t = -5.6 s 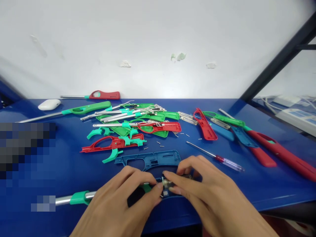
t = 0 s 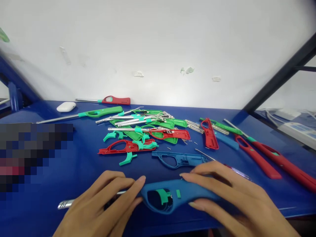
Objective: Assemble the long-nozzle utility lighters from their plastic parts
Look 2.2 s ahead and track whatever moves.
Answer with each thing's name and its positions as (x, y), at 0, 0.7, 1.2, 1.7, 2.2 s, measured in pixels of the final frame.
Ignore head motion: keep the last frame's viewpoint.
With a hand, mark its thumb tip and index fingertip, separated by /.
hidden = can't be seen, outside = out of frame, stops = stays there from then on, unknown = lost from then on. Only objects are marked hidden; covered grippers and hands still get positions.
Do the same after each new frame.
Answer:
blue lighter cover shell half: (183, 192) (178, 191) (177, 192) (177, 194) (174, 202)
left hand: (128, 198)/(147, 182) (123, 194)/(146, 180) (116, 199)/(144, 182) (125, 198)/(141, 174) (122, 202)/(151, 183)
right hand: (194, 200)/(182, 178) (188, 203)/(177, 179) (185, 201)/(174, 177) (190, 197)/(177, 179) (188, 202)/(179, 186)

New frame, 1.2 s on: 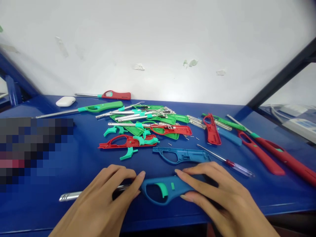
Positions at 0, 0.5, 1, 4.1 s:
blue long-nozzle lighter body with green collar and trigger: (159, 190) (162, 191) (160, 194) (118, 177)
blue lighter cover shell half: (179, 186) (181, 187) (178, 193) (144, 173)
screwdriver with red and clear handle: (229, 163) (229, 163) (229, 163) (197, 197)
left hand: (117, 192)/(145, 177) (126, 192)/(141, 169) (123, 196)/(152, 178) (138, 187)/(147, 164)
right hand: (186, 195)/(175, 172) (191, 192)/(178, 174) (190, 196)/(180, 181) (187, 190)/(179, 198)

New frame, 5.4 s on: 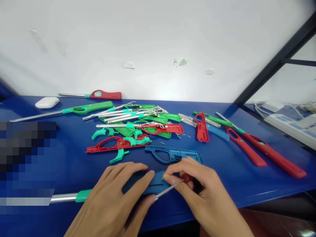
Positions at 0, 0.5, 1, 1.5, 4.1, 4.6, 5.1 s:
screwdriver with red and clear handle: (186, 178) (185, 179) (181, 198) (184, 203) hidden (200, 165) (197, 164)
right hand: (165, 174)/(164, 183) (168, 173)/(165, 183) (181, 181)/(162, 175) (182, 188)/(165, 174) unknown

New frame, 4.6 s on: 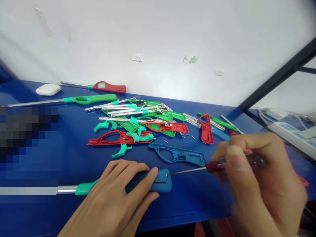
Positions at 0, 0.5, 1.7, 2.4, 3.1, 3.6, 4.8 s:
screwdriver with red and clear handle: (213, 167) (211, 166) (197, 171) (188, 167) (195, 167) (191, 168) (192, 170)
right hand: (229, 149)/(225, 163) (224, 148)/(218, 160) (197, 167)/(173, 145) (208, 161)/(190, 158) (207, 157)/(207, 155) (225, 161)/(210, 176) (195, 172)/(196, 164)

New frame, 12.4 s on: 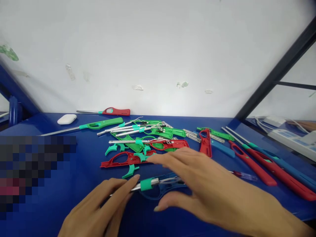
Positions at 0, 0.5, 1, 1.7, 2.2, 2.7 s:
open blue lighter shell half: (168, 185) (157, 188) (154, 187) (152, 192) (152, 191) (159, 189)
metal nozzle assembly with green collar and wires: hidden (129, 186) (127, 187) (117, 192) stops
right hand: (156, 205)/(149, 168) (153, 182)/(147, 183) (152, 182)/(143, 184) (151, 193)/(140, 186) (150, 197)/(139, 189) (166, 194)/(159, 185)

